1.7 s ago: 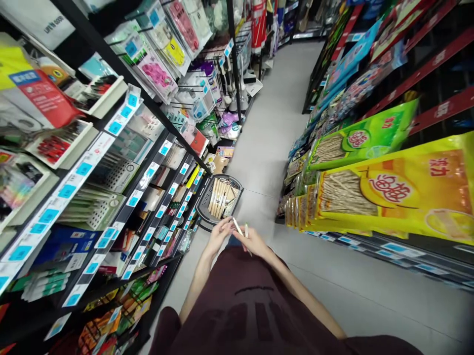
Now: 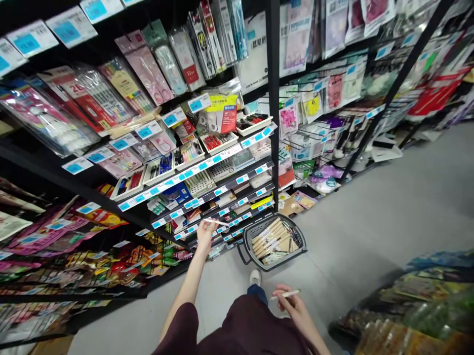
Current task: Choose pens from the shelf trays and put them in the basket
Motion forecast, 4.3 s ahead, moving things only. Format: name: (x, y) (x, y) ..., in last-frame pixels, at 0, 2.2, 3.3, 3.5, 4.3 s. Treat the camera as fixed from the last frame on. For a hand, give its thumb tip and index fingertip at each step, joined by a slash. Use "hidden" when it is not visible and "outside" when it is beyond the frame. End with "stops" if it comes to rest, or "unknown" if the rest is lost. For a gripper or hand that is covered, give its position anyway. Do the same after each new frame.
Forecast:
white pen: (285, 294) (283, 248) (280, 241) (277, 242) (273, 251)
left hand: (216, 222)/(212, 221) (207, 179)/(202, 176) (275, 248)/(276, 244) (272, 250)/(273, 245) (269, 265)/(266, 258)
right hand: (280, 293)/(276, 290) (282, 239)/(286, 237) (280, 245)/(278, 244) (277, 245)/(274, 244) (269, 261)/(268, 258)

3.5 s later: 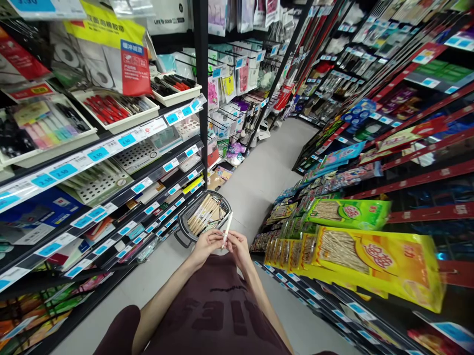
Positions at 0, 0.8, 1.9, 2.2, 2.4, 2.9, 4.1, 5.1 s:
white pen: (227, 231) (224, 240) (214, 249) (178, 220) (109, 198) hidden hidden hidden
left hand: (226, 242)/(223, 235) (225, 258)/(219, 250) (214, 250)/(219, 242) (174, 219)/(177, 215) (115, 197)/(116, 191) (100, 186)/(100, 179) (103, 167)/(106, 173) (108, 170)/(107, 172)
right hand: (227, 234)/(223, 233) (223, 252)/(219, 247) (211, 258)/(217, 259) (215, 251)/(214, 250) (214, 255)/(213, 255) (216, 255)/(214, 255) (211, 244)/(211, 247) (192, 231)/(192, 235)

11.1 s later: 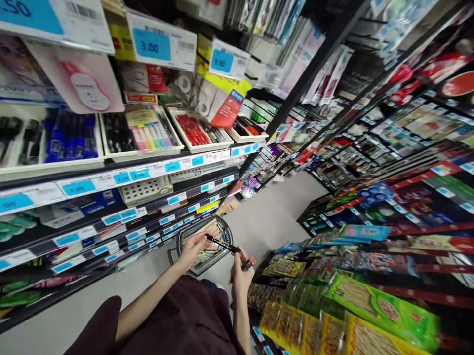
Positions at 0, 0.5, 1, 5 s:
black marker: (222, 244) (220, 249) (222, 245) (248, 119)
left hand: (208, 236)/(212, 232) (207, 233)/(207, 240) (208, 234)/(210, 235) unknown
right hand: (238, 253)/(238, 248) (236, 251)/(233, 266) (236, 253)/(235, 255) (247, 128)/(248, 125)

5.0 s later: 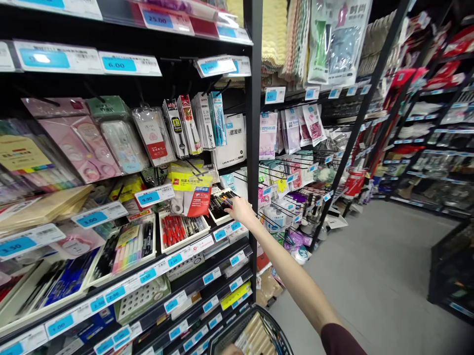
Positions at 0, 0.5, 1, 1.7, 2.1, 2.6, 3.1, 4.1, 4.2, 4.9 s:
grey pens with orange ends: hidden hidden (272, 340) (296, 345) (291, 342) (288, 339) (289, 339) (292, 349) (295, 350) (297, 349)
right hand: (226, 210)/(228, 205) (230, 202)/(228, 202) (268, 306)/(260, 308) (297, 310)/(279, 305) (292, 310)/(279, 303) (289, 308)/(276, 304) (291, 309)/(275, 306) (292, 311)/(294, 330) stops

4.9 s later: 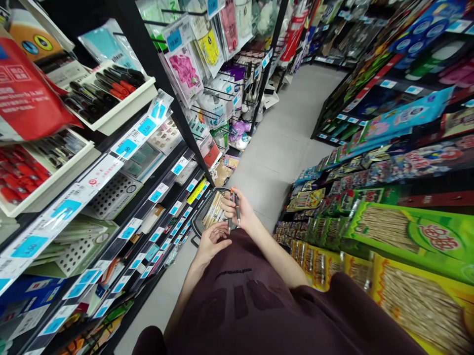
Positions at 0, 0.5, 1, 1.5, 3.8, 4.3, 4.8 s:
grey pens with orange ends: (234, 210) (235, 210) (231, 210) (220, 215) (240, 211) stops
left hand: (232, 241)/(227, 223) (231, 237)/(228, 225) (228, 234)/(226, 226) (220, 228)/(216, 225) unknown
right hand: (231, 188)/(232, 198) (231, 190)/(235, 198) (229, 186)/(230, 199) (215, 193)/(212, 205) (236, 191)/(227, 200) stops

